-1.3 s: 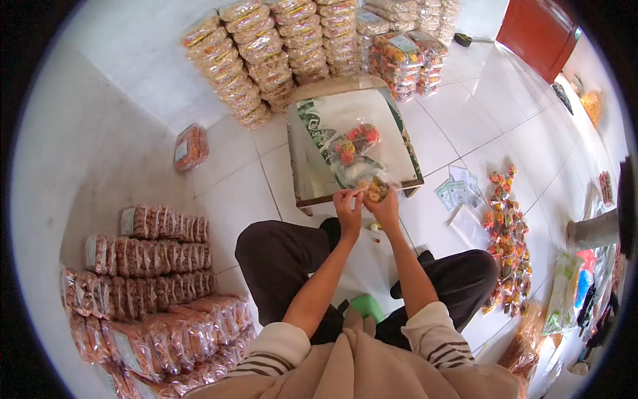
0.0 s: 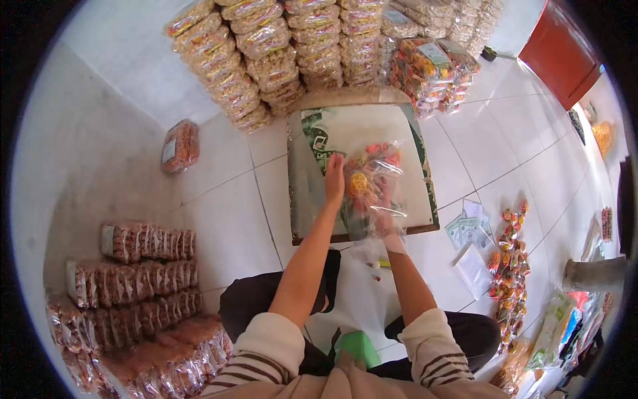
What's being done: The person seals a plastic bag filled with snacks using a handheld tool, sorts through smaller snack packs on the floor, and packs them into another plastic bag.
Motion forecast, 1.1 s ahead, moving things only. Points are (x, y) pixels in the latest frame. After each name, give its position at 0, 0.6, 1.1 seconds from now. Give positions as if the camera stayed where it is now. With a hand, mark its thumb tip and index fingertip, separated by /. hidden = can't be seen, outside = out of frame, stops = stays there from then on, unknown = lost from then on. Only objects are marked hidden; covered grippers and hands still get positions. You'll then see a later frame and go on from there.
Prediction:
left hand: (337, 156)/(333, 153) (350, 157)/(362, 156) (362, 171)/(352, 159)
right hand: (367, 193)/(381, 173) (357, 181)/(372, 164) (359, 191)/(380, 168)

